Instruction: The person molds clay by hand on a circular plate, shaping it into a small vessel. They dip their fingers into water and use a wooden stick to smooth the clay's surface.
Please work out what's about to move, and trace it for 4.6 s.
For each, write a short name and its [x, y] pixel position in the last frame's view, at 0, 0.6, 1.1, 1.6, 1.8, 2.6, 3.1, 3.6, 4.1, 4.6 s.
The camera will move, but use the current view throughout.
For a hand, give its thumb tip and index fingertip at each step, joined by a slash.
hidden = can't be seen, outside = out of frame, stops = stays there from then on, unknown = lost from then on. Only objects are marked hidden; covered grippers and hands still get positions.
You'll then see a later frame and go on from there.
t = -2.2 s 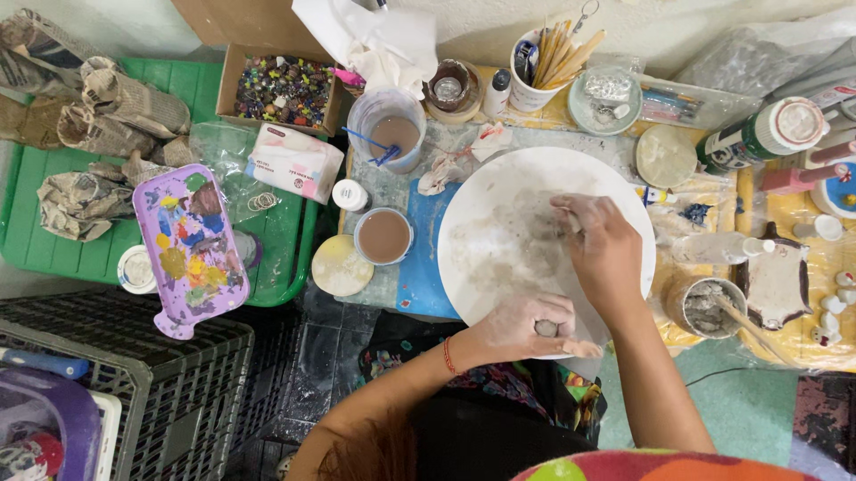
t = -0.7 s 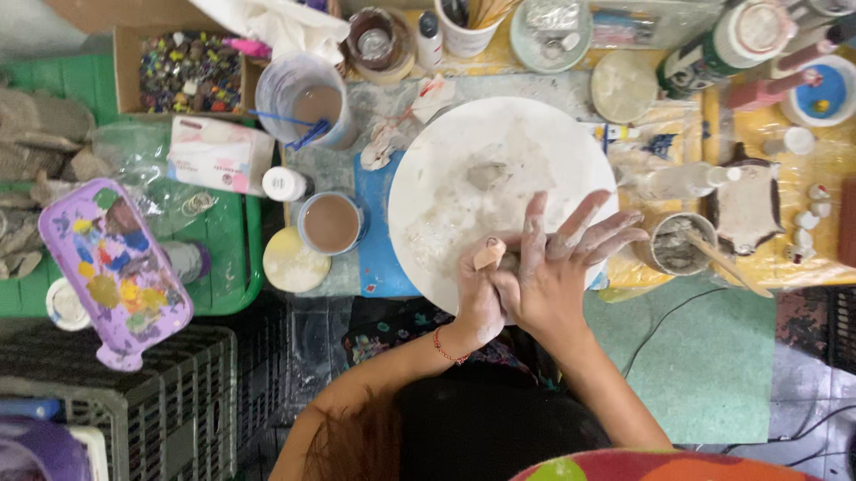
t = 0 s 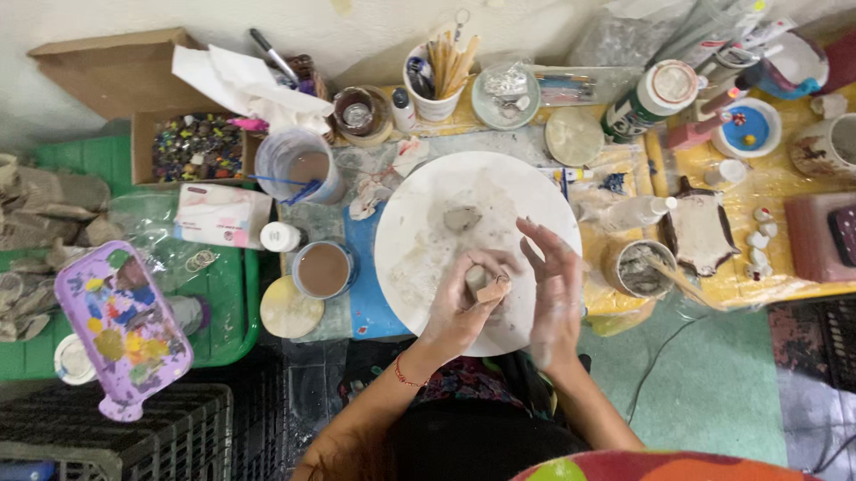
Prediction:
gray clay piece shaped into a small vessel: [477, 279] [454, 290] [453, 293] [449, 290] [450, 293] [467, 313] [459, 303] [475, 297] stops
wooden modeling stick: hidden hidden hidden hidden hidden hidden [512, 43] [610, 255] [625, 304] [590, 308]
left hand: [505, 287]/[497, 276] [478, 306]/[476, 299] [491, 306]/[487, 299] [474, 301]/[489, 283] [485, 305]/[487, 290] [505, 302]/[466, 315] [504, 314]/[461, 301] [525, 318]/[482, 276] [522, 317]/[498, 268] [515, 307]/[485, 258]
right hand: [553, 280]/[540, 232] [568, 274]/[545, 249] [556, 272]/[542, 245] [495, 122]/[502, 114] [483, 81]/[493, 62] [455, 59]/[481, 26] [555, 20]/outside [651, 209]/[620, 229] [613, 274]/[575, 259] [633, 329]/[567, 316]

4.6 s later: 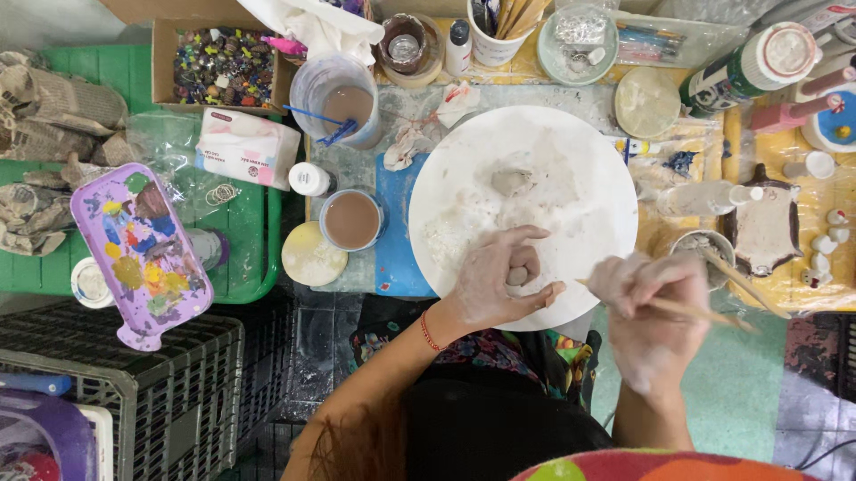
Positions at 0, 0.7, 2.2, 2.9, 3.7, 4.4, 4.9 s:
gray clay piece shaped into a small vessel: [518, 275] [532, 275] [523, 289] [519, 284] [523, 285] [526, 279] [534, 293]
wooden modeling stick: [665, 306] [552, 283] hidden hidden hidden hidden hidden
left hand: [560, 288]/[538, 232] [560, 301]/[545, 207] [548, 288]/[527, 284] [552, 299]/[541, 283] [544, 328]/[558, 274] [557, 309]/[542, 286] [550, 346]/[579, 304]
right hand: [721, 339]/[630, 309] [686, 301]/[634, 317] [560, 286]/[562, 315] [559, 278]/[573, 306] [542, 285]/[561, 301] [527, 291]/[573, 299] [577, 296]/[601, 310]

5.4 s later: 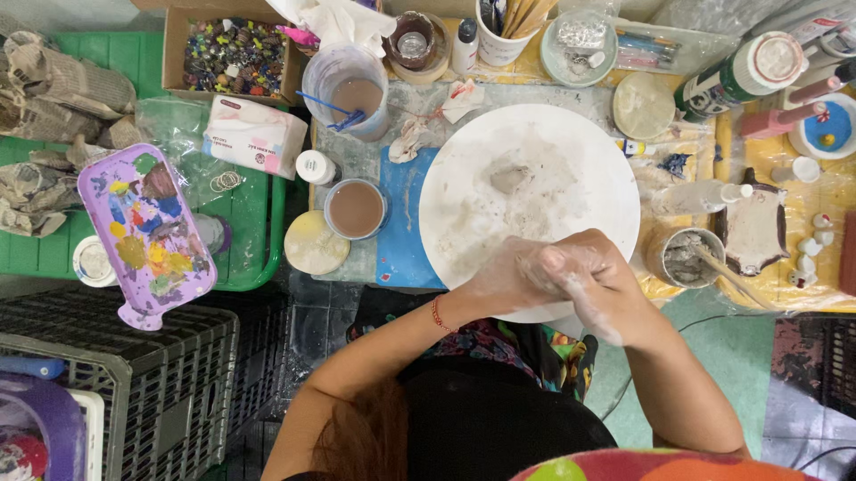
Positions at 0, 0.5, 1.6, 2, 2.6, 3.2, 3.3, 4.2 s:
gray clay piece shaped into a small vessel: [531, 271] [538, 281] [529, 286] [542, 285] [542, 278] [535, 289] [537, 285] [550, 297]
wooden modeling stick: hidden hidden hidden hidden [645, 317] [585, 304] [585, 308] [576, 313]
left hand: [576, 305]/[565, 276] [559, 321]/[567, 290] [554, 302]/[554, 278] [562, 299]/[559, 279] [573, 319]/[556, 290] [569, 294]/[546, 278] [568, 290]/[546, 280] [590, 283]/[551, 290]
right hand: [553, 261]/[579, 287] [604, 291]/[600, 314] [621, 268]/[605, 310] [661, 280]/[626, 321] [833, 320]/[727, 352] [794, 359]/[697, 373] [795, 370]/[696, 377] [655, 345]/[615, 364]

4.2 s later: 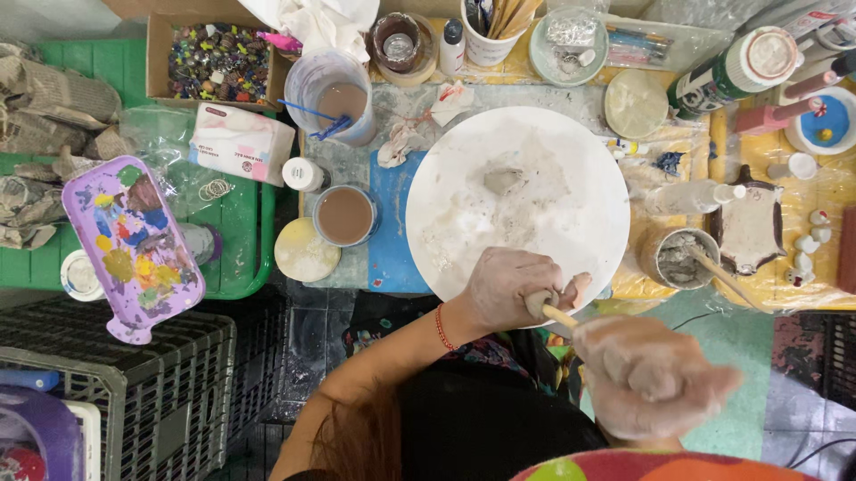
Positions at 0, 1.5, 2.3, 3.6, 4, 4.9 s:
gray clay piece shaped into a small vessel: [540, 303] [542, 293] [529, 270] [532, 270] [541, 281] [520, 270]
left hand: [580, 289]/[541, 297] [575, 305]/[555, 290] [560, 296]/[555, 263] [559, 276]/[547, 272] [556, 311]/[572, 277] [551, 279]/[546, 259]
right hand: [644, 355]/[606, 371] [637, 296]/[611, 338] [575, 266]/[578, 303] [569, 239]/[567, 284] [606, 307]/[616, 318] [596, 284]/[585, 314]

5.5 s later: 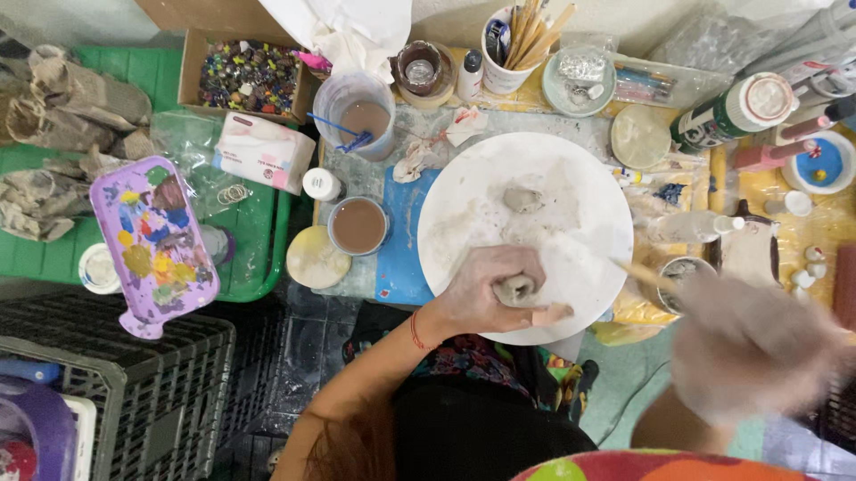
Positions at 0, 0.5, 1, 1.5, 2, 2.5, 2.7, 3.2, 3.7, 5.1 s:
gray clay piece shaped into a small vessel: [515, 287] [515, 284] [521, 287] [524, 292] [520, 277] [514, 272] [517, 284] [522, 272] [545, 285] [531, 285]
wooden modeling stick: [645, 274] [612, 282] [554, 296] [564, 268] [574, 242] [582, 219] stops
left hand: [555, 308]/[527, 293] [556, 302]/[563, 272] [544, 312]/[570, 264] [537, 305]/[535, 285] [541, 294]/[544, 261] [547, 296]/[526, 266] [520, 290]/[531, 268] [519, 282]/[536, 223] [533, 286]/[549, 237] [513, 243]/[558, 251]
right hand: [752, 295]/[695, 301] [687, 316]/[648, 287] [579, 290]/[573, 301] [577, 308]/[568, 329] [562, 264]/[559, 289] [572, 254]/[575, 251] [556, 288]/[554, 271] [539, 299]/[552, 272] [551, 294]/[556, 267] [538, 297]/[544, 269]

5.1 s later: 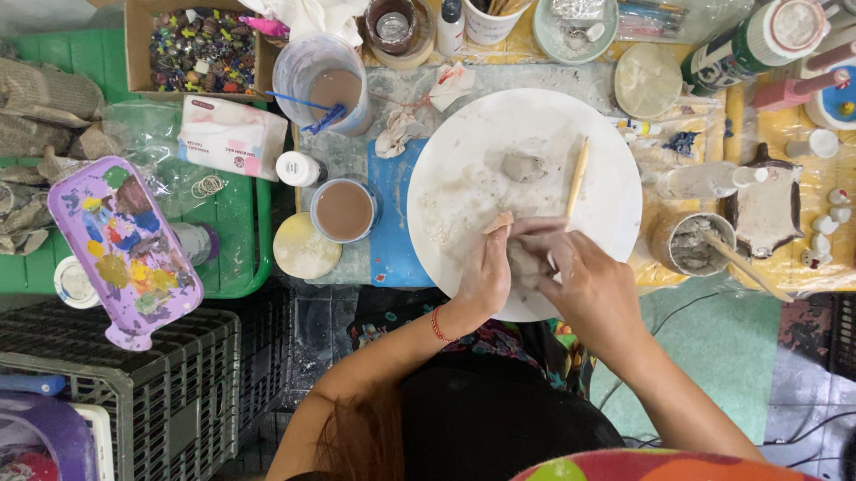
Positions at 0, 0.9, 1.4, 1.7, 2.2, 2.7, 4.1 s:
gray clay piece shaped into a small vessel: [527, 263] [528, 267] [525, 270] [525, 270] [537, 231] [523, 228] [535, 224]
left hand: [505, 220]/[555, 224] [495, 228]/[511, 169] [484, 224]/[509, 160] [495, 228]/[502, 159] [540, 261]/[519, 194] [508, 250]/[513, 197] [509, 246]/[530, 194]
right hand: [535, 275]/[540, 246] [552, 284]/[535, 245] [559, 286]/[539, 250] [547, 281]/[531, 246] [545, 242]/[559, 209] [521, 251]/[535, 220] [544, 224]/[546, 202]

